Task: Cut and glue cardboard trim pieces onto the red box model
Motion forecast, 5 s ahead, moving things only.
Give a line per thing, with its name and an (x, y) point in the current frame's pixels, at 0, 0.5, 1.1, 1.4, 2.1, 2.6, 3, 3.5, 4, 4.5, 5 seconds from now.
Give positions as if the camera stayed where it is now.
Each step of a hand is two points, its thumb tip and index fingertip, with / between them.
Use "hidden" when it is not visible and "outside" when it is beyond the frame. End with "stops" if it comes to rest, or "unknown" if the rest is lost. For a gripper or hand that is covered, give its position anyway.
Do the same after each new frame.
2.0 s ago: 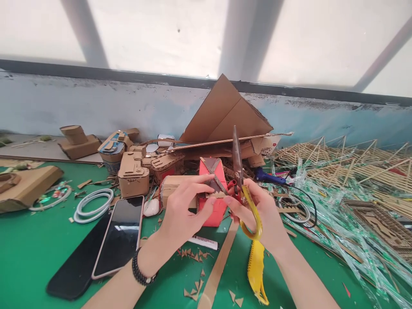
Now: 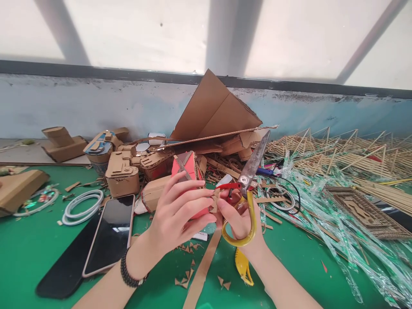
scissors with red and yellow handles: (245, 184) (235, 182) (209, 219) (207, 219) (208, 221) (208, 222) (208, 224) (208, 227) (206, 227) (209, 228) (209, 227)
small notched cardboard trim piece: (214, 201) (211, 206) (168, 170) (172, 173) (176, 179) (176, 181) (174, 183) (173, 186) stops
left hand: (210, 212)/(212, 205) (203, 205)/(213, 201) (163, 177)/(169, 169) (163, 180)/(174, 172) (166, 183)/(181, 180) (166, 183)/(181, 181) (167, 184)/(180, 184) (168, 185)/(178, 185) (163, 185)/(177, 185) (170, 185)/(179, 188) (162, 186)/(177, 185)
right hand: (218, 196)/(221, 197) (216, 202)/(217, 202) (223, 238)/(209, 233) (226, 243)/(207, 237) (222, 243)/(209, 240) (217, 241)/(213, 241) (215, 244)/(214, 242) (216, 250)/(212, 242) (226, 258)/(209, 244) (216, 250)/(210, 245) (216, 249)/(211, 246)

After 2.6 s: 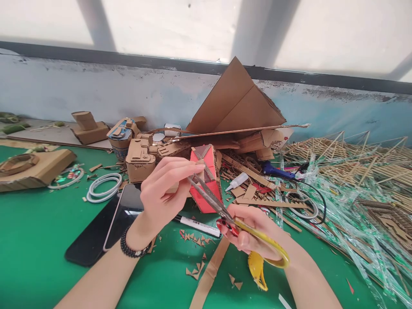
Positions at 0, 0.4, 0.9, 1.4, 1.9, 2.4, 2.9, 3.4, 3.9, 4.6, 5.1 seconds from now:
scissors with red and yellow handles: (227, 218) (227, 220) (227, 223) (226, 223) (227, 224) (228, 224) (227, 224) (227, 226) (227, 233) (251, 192) hidden
small notched cardboard trim piece: (200, 172) (198, 174) (196, 176) (194, 177) (195, 178) (194, 177) (191, 178) (191, 181) (190, 180) (197, 173) (203, 177)
left hand: (188, 173)/(207, 171) (189, 173)/(205, 174) (190, 175)/(202, 176) (185, 174)/(201, 176) (192, 175)/(204, 178) (185, 175)/(202, 176) (186, 176)/(198, 177) (178, 175)/(198, 177) (181, 173)/(196, 173) (191, 172)/(201, 168) (198, 175)/(199, 156)
right hand: (241, 240)/(230, 237) (238, 242)/(231, 239) (238, 248)/(228, 238) (255, 260)/(226, 240) (237, 248)/(225, 241) (239, 248)/(227, 242) (230, 249)/(226, 243) (230, 253)/(227, 241) (231, 269)/(230, 246) (253, 202)/(257, 199) (231, 189)/(224, 172)

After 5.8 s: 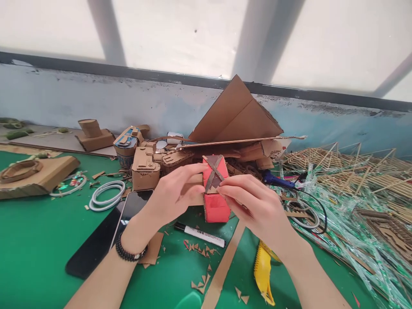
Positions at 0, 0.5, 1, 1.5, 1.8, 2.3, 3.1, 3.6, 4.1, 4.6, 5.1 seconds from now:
small notched cardboard trim piece: (213, 191) (224, 190) (233, 188) (234, 190) (231, 188) (232, 189) (235, 188) (234, 188) (233, 189) (222, 188) (218, 184)
small white glue bottle: (241, 189) (241, 189) (241, 189) (241, 189) (241, 189) (241, 189) (241, 189) (241, 189) (243, 187) (270, 177) (291, 168)
red cardboard box model: (216, 188) (224, 187) (227, 186) (230, 185) (229, 186) (229, 186) (229, 186) (228, 188) (230, 186) (229, 186) (222, 184)
left hand: (205, 188)/(209, 169) (221, 199)/(224, 181) (219, 198)/(235, 193) (220, 195)/(236, 188) (219, 194)/(228, 193) (219, 195)/(230, 194) (220, 194)/(233, 193) (219, 194)/(233, 191) (220, 192)/(231, 191) (218, 191)/(228, 191) (212, 187)/(224, 187)
right hand: (228, 195)/(219, 195) (238, 198)/(231, 196) (243, 193)/(239, 182) (245, 194)/(237, 190) (245, 194)/(237, 191) (242, 194)/(236, 191) (259, 186)/(258, 174) (258, 187)/(248, 179) (249, 191)/(241, 183) (266, 180)/(267, 175) (299, 167)/(291, 166)

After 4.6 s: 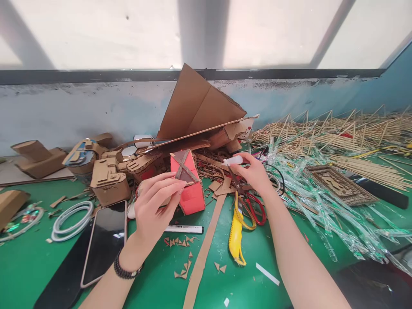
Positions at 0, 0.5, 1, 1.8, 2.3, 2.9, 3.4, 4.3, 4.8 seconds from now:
small notched cardboard trim piece: (182, 185) (176, 183) (167, 183) (219, 208) (225, 211) stops
small white glue bottle: (234, 160) (244, 150) (223, 169) (226, 177) (231, 178) (226, 184) stops
red cardboard box model: (187, 182) (177, 179) stops
left hand: (179, 189)/(185, 187) (173, 187)/(180, 185) (158, 192)/(160, 187) (232, 221)/(227, 216) (224, 211)/(226, 205) (226, 212)/(222, 209) (225, 212)/(221, 208) stops
right hand: (232, 165)/(233, 159) (249, 148)/(247, 147) (230, 161)/(224, 164) (234, 156)/(221, 165) (244, 160)/(226, 168) (229, 168)/(223, 180) (227, 171)/(224, 180) (228, 170)/(228, 180) (228, 170)/(228, 182)

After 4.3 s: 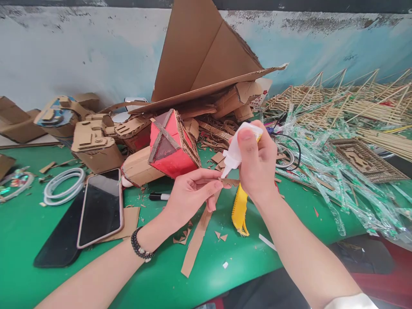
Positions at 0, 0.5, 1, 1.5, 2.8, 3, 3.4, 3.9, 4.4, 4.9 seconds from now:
small notched cardboard trim piece: (230, 183) (229, 182) (230, 182) (231, 181) (234, 190) (234, 190) (232, 187) (199, 167) (195, 162) (190, 161)
small white glue bottle: (238, 149) (237, 150) (238, 149) (238, 149) (213, 137) (216, 143) (223, 143) (210, 137) stops
left hand: (230, 183)/(224, 178) (229, 183)/(223, 177) (228, 182)/(224, 177) (229, 182)/(223, 177) (231, 190)/(230, 186) (231, 190)/(230, 186) (230, 186)/(228, 182) (199, 170)/(198, 165) (196, 165)/(189, 163) (195, 164)/(184, 165)
right hand: (243, 126)/(238, 145) (242, 126)/(238, 148) (243, 125)/(240, 148) (243, 128)/(240, 149) (210, 147)/(213, 137) (212, 145)/(215, 138) (225, 144)/(224, 137) (232, 199)/(199, 167) (224, 201)/(191, 166) (215, 195)/(184, 164)

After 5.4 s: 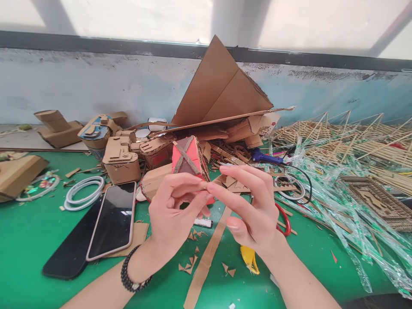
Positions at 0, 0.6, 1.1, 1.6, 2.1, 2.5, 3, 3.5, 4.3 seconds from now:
small notched cardboard trim piece: (205, 185) (212, 184) (213, 181) (207, 182) (206, 182) (207, 180) (207, 178) (207, 175) (204, 186)
left hand: (211, 191)/(198, 184) (213, 189)/(203, 178) (213, 188)/(201, 182) (212, 185)/(201, 183) (211, 187)/(202, 183) (210, 185)/(200, 182) (206, 185)/(196, 182) (205, 181)/(194, 181) (206, 191)/(203, 187)
right hand: (233, 222)/(206, 190) (242, 210)/(215, 182) (240, 212)/(215, 178) (229, 216)/(209, 179) (230, 215)/(209, 177) (231, 212)/(212, 174) (232, 210)/(212, 174) (233, 214)/(213, 174) (231, 220)/(206, 181)

